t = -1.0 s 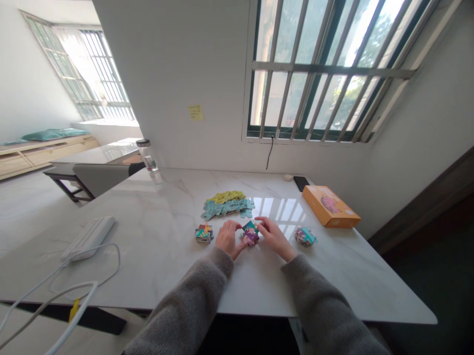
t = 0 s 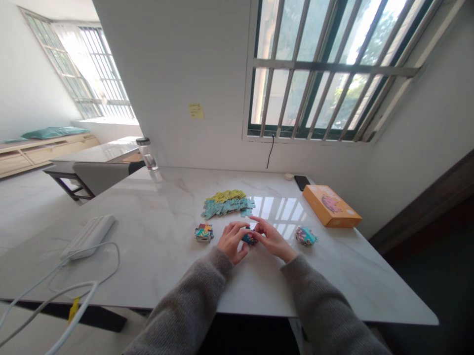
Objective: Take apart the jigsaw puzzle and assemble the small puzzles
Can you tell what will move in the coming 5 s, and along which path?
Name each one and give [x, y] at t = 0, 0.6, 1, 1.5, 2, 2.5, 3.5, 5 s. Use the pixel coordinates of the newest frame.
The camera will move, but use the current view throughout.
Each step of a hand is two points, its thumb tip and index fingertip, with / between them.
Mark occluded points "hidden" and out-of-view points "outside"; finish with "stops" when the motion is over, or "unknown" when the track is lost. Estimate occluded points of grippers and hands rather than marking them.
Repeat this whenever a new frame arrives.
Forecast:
dark teal puzzle piece: [249, 238] [236, 239] [197, 231] [202, 229] [202, 229] [203, 230] [203, 230] hidden
purple puzzle piece: [250, 238] [250, 238] [250, 238] [251, 237] [251, 237] [244, 240] [245, 250] [204, 229]
left hand: [242, 245]/[253, 234] [229, 247]/[234, 243] [193, 234]/[195, 229] [199, 238]/[202, 233] [219, 238]/[224, 237] [235, 248]/[242, 238] [236, 254]/[244, 247] [197, 235]/[201, 233]
right hand: [252, 232]/[249, 218] [254, 230]/[250, 215] [255, 229]/[250, 218] [253, 237]/[250, 234] [250, 243]/[249, 231] [248, 248]/[242, 230] [245, 240]/[239, 225] [248, 243]/[247, 234]

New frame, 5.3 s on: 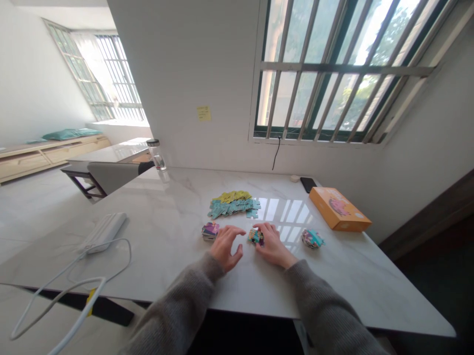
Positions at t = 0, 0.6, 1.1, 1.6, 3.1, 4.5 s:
orange and teal puzzle piece: [256, 236] [251, 234] [251, 238] [211, 230] [210, 229] hidden
blue and green puzzle piece: hidden hidden hidden [255, 236] [250, 237] [213, 231]
left hand: [237, 246]/[244, 235] [248, 244]/[247, 237] [243, 247]/[248, 244] [203, 234]/[210, 229] [249, 250]/[250, 241] [215, 236]/[221, 223]
right hand: [260, 244]/[253, 229] [256, 234]/[254, 221] [257, 232]/[255, 218] [259, 235]/[253, 229] [256, 234]/[254, 221] [257, 235]/[254, 222]

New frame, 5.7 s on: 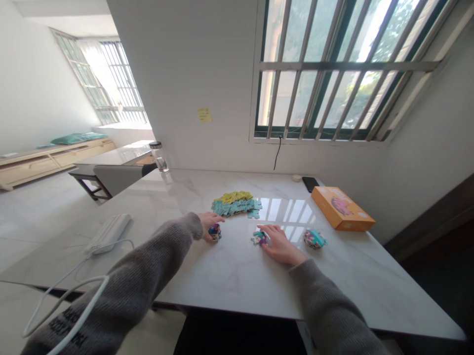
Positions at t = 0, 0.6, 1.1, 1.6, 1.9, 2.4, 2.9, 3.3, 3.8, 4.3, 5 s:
purple, white and teal puzzle piece: [261, 236] [259, 236] [254, 236] [256, 238] [255, 234] [254, 240] [210, 228] stops
left hand: [210, 240]/[223, 223] [252, 245]/[253, 235] [254, 246]/[249, 237] [250, 250]/[256, 245] [250, 246]/[251, 238] [247, 250]/[255, 242] [203, 231]/[207, 227] [204, 236]/[208, 232] [222, 242]/[226, 242] [252, 251]/[258, 237] [250, 252]/[256, 247]
right hand: [264, 243]/[257, 228] [262, 244]/[253, 224] [256, 235]/[255, 220] [259, 234]/[257, 219] [258, 235]/[256, 220] [259, 234]/[257, 218] [262, 237]/[255, 231] [260, 243]/[256, 230] [261, 245]/[261, 232] [260, 245]/[258, 238] [256, 239]/[254, 227]

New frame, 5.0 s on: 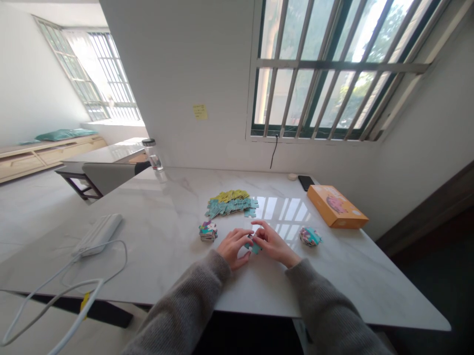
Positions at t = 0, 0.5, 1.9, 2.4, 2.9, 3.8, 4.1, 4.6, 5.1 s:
turquoise puzzle piece: [255, 246] [216, 224] [207, 226] hidden hidden hidden hidden hidden hidden
stack of colorful puzzle pieces: [208, 233] [208, 233] [208, 233] [208, 231] [197, 232] stops
left hand: [246, 251]/[252, 246] [211, 230]/[215, 227] [194, 212]/[203, 212] [205, 216]/[210, 220] [195, 216]/[199, 220] [206, 217]/[210, 203] [211, 217]/[218, 202] [211, 217]/[212, 205] [211, 218]/[210, 207]
right hand: [252, 238]/[251, 226] [259, 230]/[257, 219] [245, 229]/[240, 223] unknown

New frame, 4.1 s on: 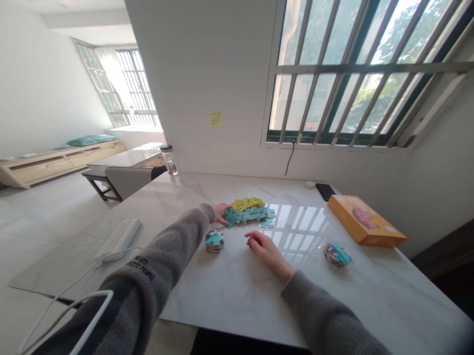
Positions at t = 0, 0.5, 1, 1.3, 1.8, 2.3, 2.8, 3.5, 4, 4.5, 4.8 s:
bunch of blue-backed puzzle pieces: [234, 216] [233, 217] [230, 218] [229, 220] [226, 223] [226, 222] [233, 218] [230, 216] [264, 223] [268, 239] [269, 247]
left hand: [226, 226]/[232, 209] [226, 225]/[227, 213] [227, 226]/[225, 215] [225, 229]/[223, 218] [218, 232]/[221, 221] [215, 226]/[219, 216] [225, 227]/[228, 216] [227, 222]/[228, 216] [258, 233]/[264, 223] [269, 250]/[272, 230] [268, 246]/[269, 237]
right hand: [251, 240]/[245, 238] [249, 231]/[242, 225] [235, 232]/[229, 223] [235, 233]/[229, 224] [235, 233]/[229, 224] [237, 232]/[230, 223] [243, 224]/[240, 213] [240, 222]/[234, 211] [276, 225]/[269, 212] [271, 238]/[269, 224] [271, 239]/[267, 239]

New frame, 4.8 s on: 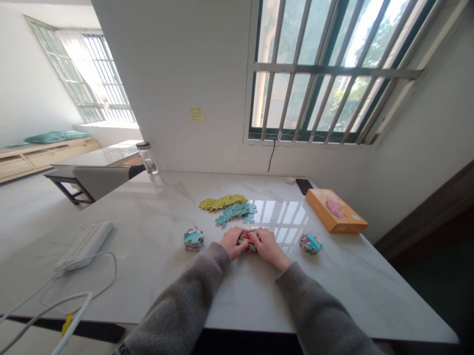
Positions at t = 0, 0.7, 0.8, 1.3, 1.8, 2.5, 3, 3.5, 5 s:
red and orange striped puzzle piece: hidden hidden hidden [252, 240] [251, 237] [252, 238] [269, 238] [314, 240] [311, 240]
red patterned puzzle piece: hidden hidden hidden hidden hidden hidden [250, 242] [249, 241] [247, 230]
left hand: [247, 241]/[249, 232] [247, 254]/[249, 234] [247, 255]/[248, 235] [245, 251]/[243, 238] [247, 248]/[245, 232] [250, 249]/[248, 238] [247, 249]/[247, 233] [241, 248]/[247, 239] [243, 241]/[244, 232]
right hand: [250, 233]/[247, 233] [253, 253]/[249, 235] [253, 253]/[250, 240] [255, 254]/[251, 233] [254, 246]/[255, 232] [254, 237]/[250, 229] [272, 246]/[272, 232] [316, 245]/[321, 235] [252, 231]/[249, 221]

